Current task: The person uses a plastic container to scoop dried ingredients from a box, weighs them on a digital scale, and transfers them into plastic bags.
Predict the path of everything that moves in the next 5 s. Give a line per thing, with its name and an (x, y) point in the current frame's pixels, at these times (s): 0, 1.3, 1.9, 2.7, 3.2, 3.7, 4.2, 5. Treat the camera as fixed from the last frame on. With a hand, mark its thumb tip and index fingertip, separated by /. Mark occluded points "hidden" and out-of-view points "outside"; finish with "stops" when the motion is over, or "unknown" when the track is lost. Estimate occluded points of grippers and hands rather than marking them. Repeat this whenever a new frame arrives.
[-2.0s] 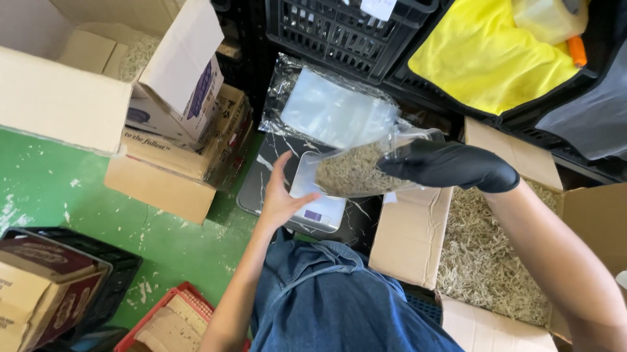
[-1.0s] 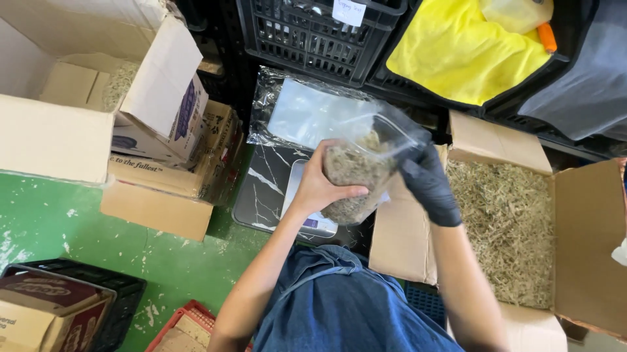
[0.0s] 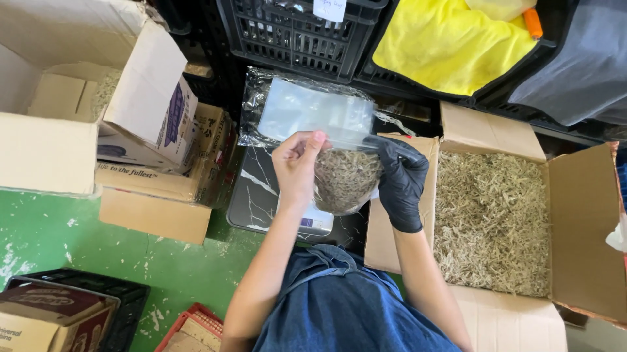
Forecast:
clear zip bag packed with dried shreds: (346, 174) (162, 172) outside (58, 92) (61, 94) outside hidden hidden
left hand: (327, 132)/(329, 136) (222, 146)/(222, 147) outside (91, 102)/(88, 80) (77, 109)/(96, 76) (134, 40)/(129, 38) (294, 141)/(308, 108) (359, 160)/(361, 161)
right hand: (378, 141)/(375, 139) (236, 132)/(236, 132) outside (12, 63)/(21, 61) (84, 66)/(101, 63) (102, 11)/outside (355, 138)/(357, 143) (396, 176)/(420, 157)

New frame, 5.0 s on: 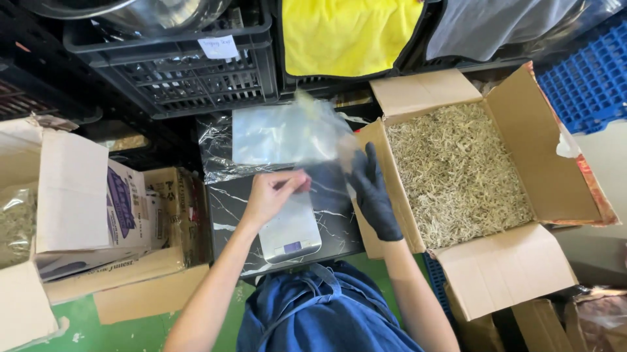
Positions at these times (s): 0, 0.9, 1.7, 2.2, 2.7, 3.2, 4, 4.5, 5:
clear plastic zip pouch: (318, 137) (440, 187) (399, 166) (390, 154) (422, 135) (477, 141) (485, 194) (487, 187) (463, 152)
left hand: (307, 179)/(310, 177) (387, 185)/(390, 190) (435, 194)/(411, 193) (432, 179)/(426, 187) (442, 170)/(432, 174) (480, 208)/(480, 204) (480, 138)/(477, 134) (462, 134)/(456, 141) (415, 103)/(410, 114)
right hand: (349, 177)/(363, 149) (452, 160)/(471, 124) (411, 196)/(419, 168) (425, 190)/(431, 186) (470, 176)/(477, 164) (498, 161)/(494, 144) (481, 169)/(459, 154) (507, 169)/(472, 155) (470, 191)/(488, 160)

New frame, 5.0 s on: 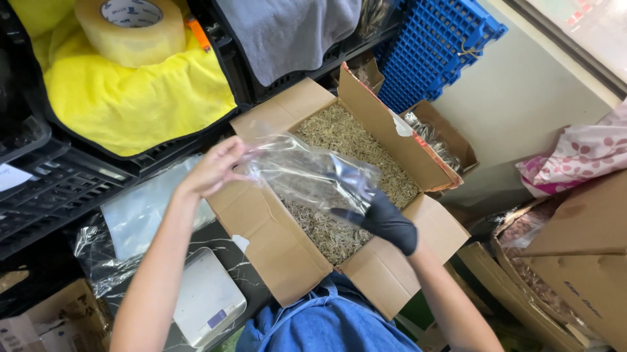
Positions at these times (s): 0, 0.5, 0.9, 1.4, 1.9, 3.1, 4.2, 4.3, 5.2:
clear plastic zip pouch: (312, 174) (309, 158) (314, 154) (212, 159) (206, 152) (224, 130) (306, 144) (314, 148) (320, 151)
left hand: (251, 145)/(253, 155) (371, 223)/(376, 155) (337, 179)/(312, 105) (191, 158)/(107, 110) (178, 152)/(101, 113) (209, 123)/(166, 82) (324, 181)/(304, 136) (337, 187)/(316, 140) (352, 188)/(332, 148)
right hand: (328, 210)/(333, 174) (336, 192)/(326, 153) (327, 156)/(321, 143) (271, 168)/(267, 150) (279, 178)/(273, 163) (304, 224)/(280, 184) (345, 183)/(338, 161) (343, 176)/(335, 151) (341, 162)/(338, 143)

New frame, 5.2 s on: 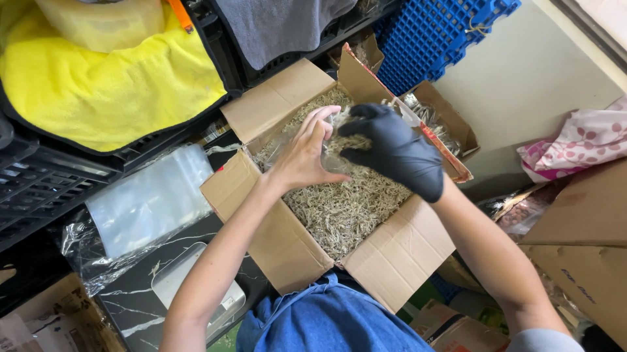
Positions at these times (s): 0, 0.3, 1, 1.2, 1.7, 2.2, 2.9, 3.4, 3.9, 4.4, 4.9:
clear plastic zip pouch: (318, 145) (322, 145) (322, 144) (322, 143) (326, 145) (324, 144) (321, 139) (297, 135) (316, 145) (324, 152) (323, 148)
left hand: (353, 184)/(331, 141) (352, 184)/(330, 140) (342, 184)/(319, 140) (338, 182)/(318, 142) (345, 187)/(324, 143) (346, 184)/(324, 140) (331, 171)/(322, 136) (315, 172)/(284, 125) (333, 187)/(312, 133) (341, 192)/(327, 142) (338, 190)/(318, 137)
right hand: (341, 156)/(338, 136) (340, 148)/(331, 129) (346, 128)/(343, 114) (346, 146)/(348, 124) (342, 132)/(342, 125) (340, 162)/(344, 157) (327, 164)/(325, 158) (336, 191)/(330, 154) (366, 163)/(356, 132) (346, 149)/(339, 109) (354, 165)/(358, 147)

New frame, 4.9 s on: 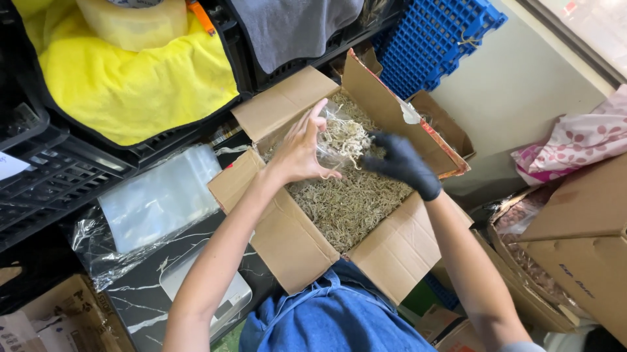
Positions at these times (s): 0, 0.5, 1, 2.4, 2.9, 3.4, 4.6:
clear plastic zip pouch: (331, 142) (328, 139) (338, 146) (336, 152) (331, 150) (319, 159) (303, 150)
left hand: (345, 181)/(326, 132) (318, 172)/(319, 133) (347, 181)/(330, 135) (348, 185)/(336, 143) (339, 184)/(329, 143) (326, 149)/(323, 149) (296, 136)/(295, 136)
right hand: (359, 158)/(363, 142) (343, 187)/(338, 164) (377, 156)/(372, 124) (355, 156)/(360, 114) (346, 148)/(334, 134) (352, 138)/(338, 133) (317, 157)/(328, 131)

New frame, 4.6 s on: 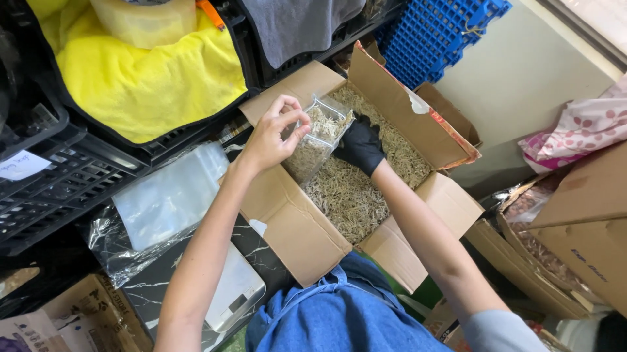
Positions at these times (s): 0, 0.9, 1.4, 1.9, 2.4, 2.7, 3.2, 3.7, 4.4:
clear plastic zip pouch: (315, 140) (320, 139) (343, 150) (341, 146) (329, 152) (326, 152) (325, 144) (325, 147) (367, 147)
left hand: (308, 127)/(307, 127) (316, 128)/(316, 127) (353, 140)/(351, 138) (346, 137)/(345, 135) (341, 143)/(339, 145) (333, 138)/(331, 140) (332, 127)/(333, 126) (329, 133)/(331, 131) (371, 180)/(338, 130)
right hand: (327, 149)/(336, 123) (362, 166)/(353, 146) (365, 144)/(353, 100) (370, 133)/(374, 95) (344, 143)/(341, 141) (335, 134)/(333, 135) (355, 139)/(350, 128) (345, 153)/(343, 139) (405, 128)/(392, 114)

